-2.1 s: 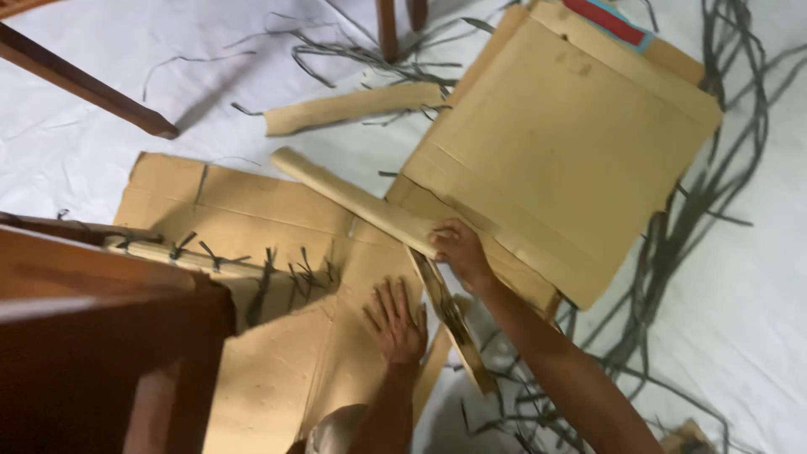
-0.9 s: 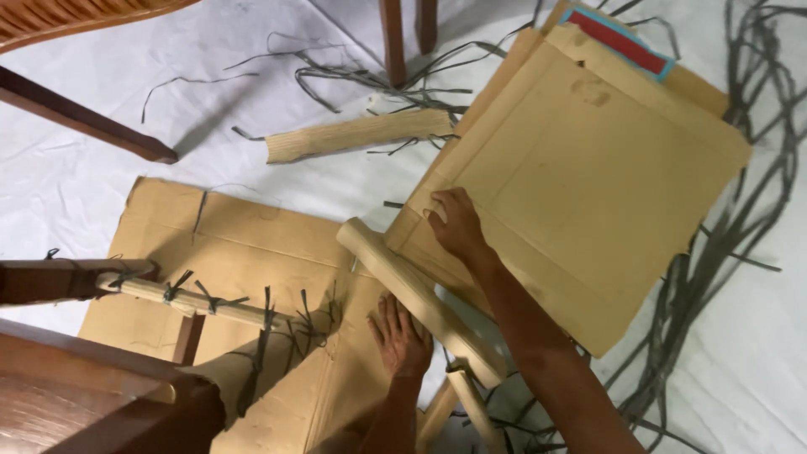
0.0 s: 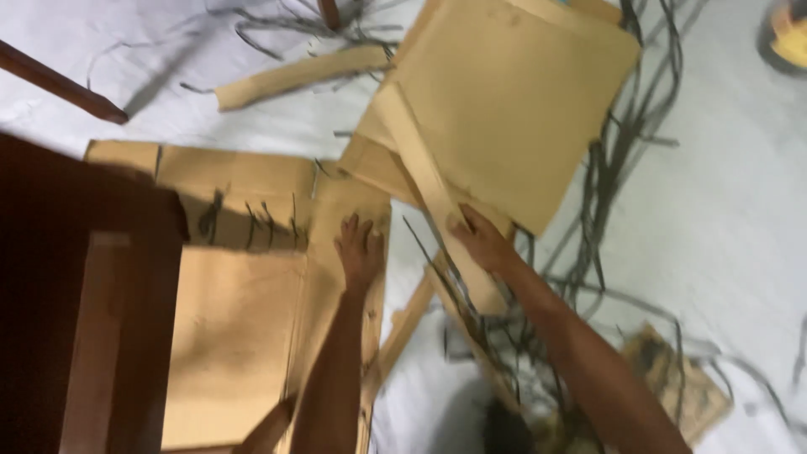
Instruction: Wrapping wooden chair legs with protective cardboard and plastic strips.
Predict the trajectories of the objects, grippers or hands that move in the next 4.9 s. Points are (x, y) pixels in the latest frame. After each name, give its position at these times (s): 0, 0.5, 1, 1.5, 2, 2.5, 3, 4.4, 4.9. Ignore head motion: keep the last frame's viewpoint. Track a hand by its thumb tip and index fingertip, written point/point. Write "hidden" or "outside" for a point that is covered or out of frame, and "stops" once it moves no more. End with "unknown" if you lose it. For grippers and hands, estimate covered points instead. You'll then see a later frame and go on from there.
wide curled cardboard piece: (439, 199) (404, 268) (402, 312) (358, 326) (346, 342) (337, 341) (329, 331) stops
narrow folded cardboard strip with print: (474, 335) (474, 335) (474, 335) (474, 335) (474, 335) (474, 335) (474, 335) (548, 256) (537, 255)
narrow plain brown cardboard strip: (401, 330) (401, 330) (401, 330) (401, 330) (401, 330) (401, 330) (401, 330) (462, 249) (456, 249)
left hand: (375, 233)/(370, 222) (394, 279)/(385, 265) (383, 360)/(370, 345) (348, 369)/(336, 356) (343, 381)/(319, 350) (350, 371)/(306, 352) (378, 352)/(374, 346) (447, 327)/(445, 306) (443, 329)/(436, 309)
right hand: (446, 226)/(455, 206) (418, 319)/(414, 290) (403, 356)/(409, 322) (378, 349)/(387, 316) (348, 366)/(360, 328) (337, 379)/(354, 325) (362, 368)/(380, 315) (562, 323)/(563, 312) (552, 331)/(554, 310)

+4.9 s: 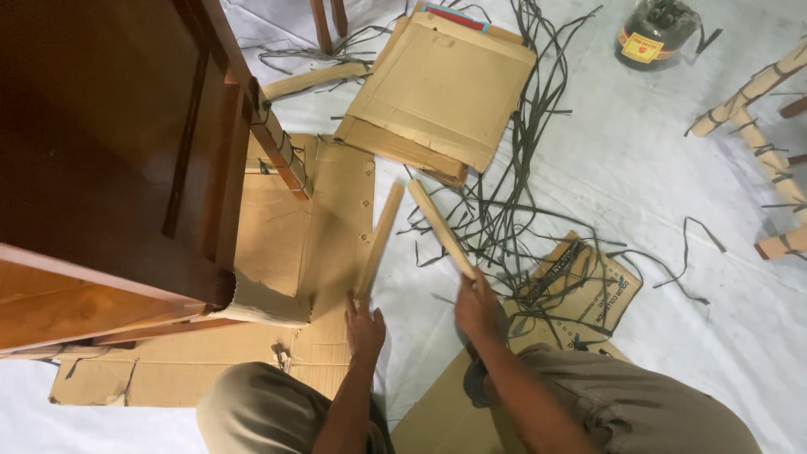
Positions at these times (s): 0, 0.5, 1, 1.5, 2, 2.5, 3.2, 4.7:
narrow folded cardboard strip with print: (443, 231) (385, 252) stops
narrow plain brown cardboard strip: (380, 240) (362, 240) (355, 242) stops
short black plastic strip: hidden hidden (440, 289) (440, 289) (440, 289) (443, 288) (411, 308) (322, 302)
left hand: (377, 313)/(369, 296) (372, 310)/(354, 294) (401, 320)/(391, 303) (413, 344)/(405, 326) (413, 346)/(408, 333) (415, 331)/(415, 320) (381, 296)/(387, 298) (289, 335)/(258, 337)
right hand: (465, 292)/(465, 275) (395, 325)/(393, 315) (434, 322)/(435, 320) (451, 316)/(454, 308) (458, 316)/(453, 293) (443, 287)/(444, 278) (434, 318)/(434, 319) (356, 276)/(356, 279)

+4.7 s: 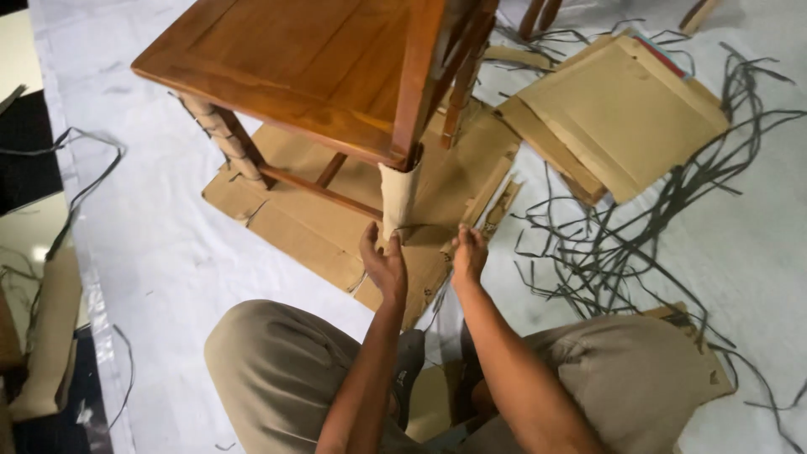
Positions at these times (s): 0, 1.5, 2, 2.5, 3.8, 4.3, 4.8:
wide curled cardboard piece: (398, 199) (386, 190) (382, 190) (386, 185) (373, 175) stops
short black plastic strip: (429, 227) (360, 172) (367, 173) (364, 197) (382, 198) (377, 194) (385, 199)
left hand: (397, 236)/(372, 223) (376, 204)/(376, 172) (364, 162)/(366, 168) (378, 186)/(378, 185) (380, 200)/(379, 200) (387, 207)/(384, 210) (374, 201)/(383, 202)
right hand: (464, 224)/(460, 227) (387, 200)/(395, 167) (387, 199)/(392, 169) (384, 194)/(395, 169) (391, 198)/(393, 196) (378, 192)/(379, 192) (381, 197)/(384, 194)

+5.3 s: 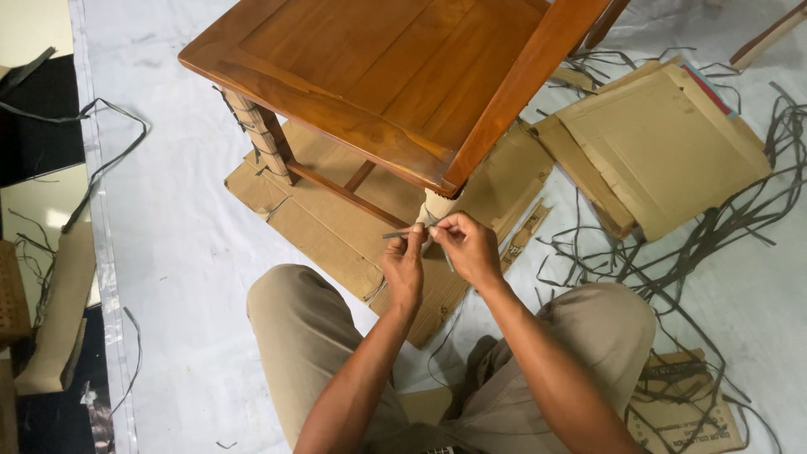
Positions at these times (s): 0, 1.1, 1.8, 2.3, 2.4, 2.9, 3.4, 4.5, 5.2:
left hand: (417, 223)/(424, 237) (425, 220)/(428, 220) (426, 223)/(426, 220) (430, 233)/(430, 222) (430, 231)/(429, 228) (439, 234)/(430, 242) (428, 228)/(423, 238) (421, 220)/(420, 229) (427, 227)/(426, 234)
right hand: (433, 235)/(438, 231) (431, 228)/(431, 224) (437, 226)/(433, 219) (438, 231)/(434, 223) (438, 232)/(435, 223) (454, 221)/(451, 217) stops

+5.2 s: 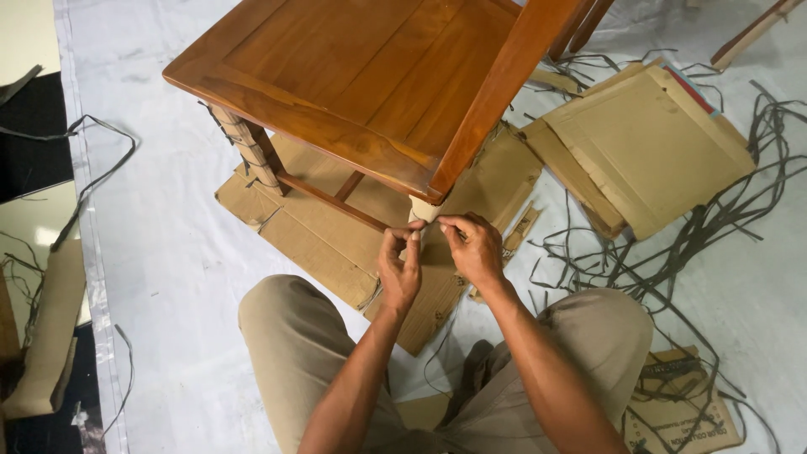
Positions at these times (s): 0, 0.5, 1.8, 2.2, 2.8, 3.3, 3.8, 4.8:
right hand: (444, 227)/(438, 222) (440, 240)/(438, 233) (433, 238)/(424, 228) (430, 238)/(426, 232) (427, 242)/(424, 235) (431, 239)/(435, 235) (430, 238)/(429, 230) (432, 237)/(426, 226)

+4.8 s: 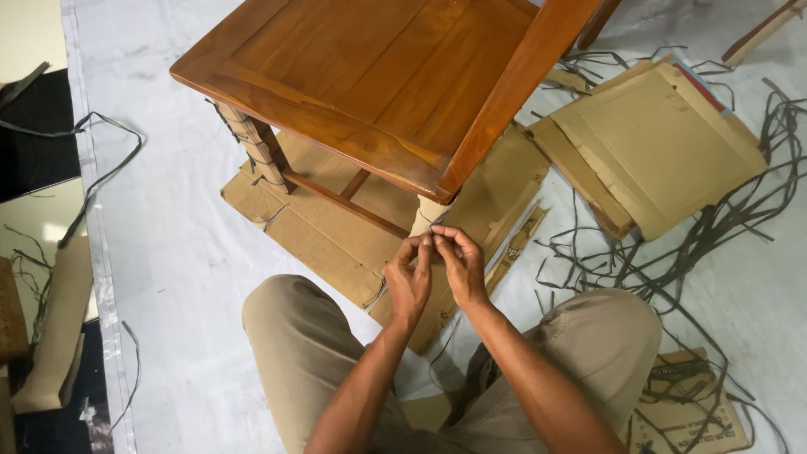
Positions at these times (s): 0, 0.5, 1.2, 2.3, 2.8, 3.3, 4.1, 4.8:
left hand: (427, 240)/(434, 245) (429, 243)/(435, 236) (426, 238)/(427, 229) (420, 228)/(421, 222) (433, 246)/(431, 240) (464, 271)/(448, 264) (512, 335)/(509, 327) (517, 341)/(513, 334)
right hand: (438, 237)/(432, 226) (434, 242)/(428, 231) (434, 240)/(432, 231) (461, 235)/(464, 234) (466, 243)/(466, 238) (483, 259)/(484, 254) (523, 343)/(523, 339) (540, 346)/(550, 335)

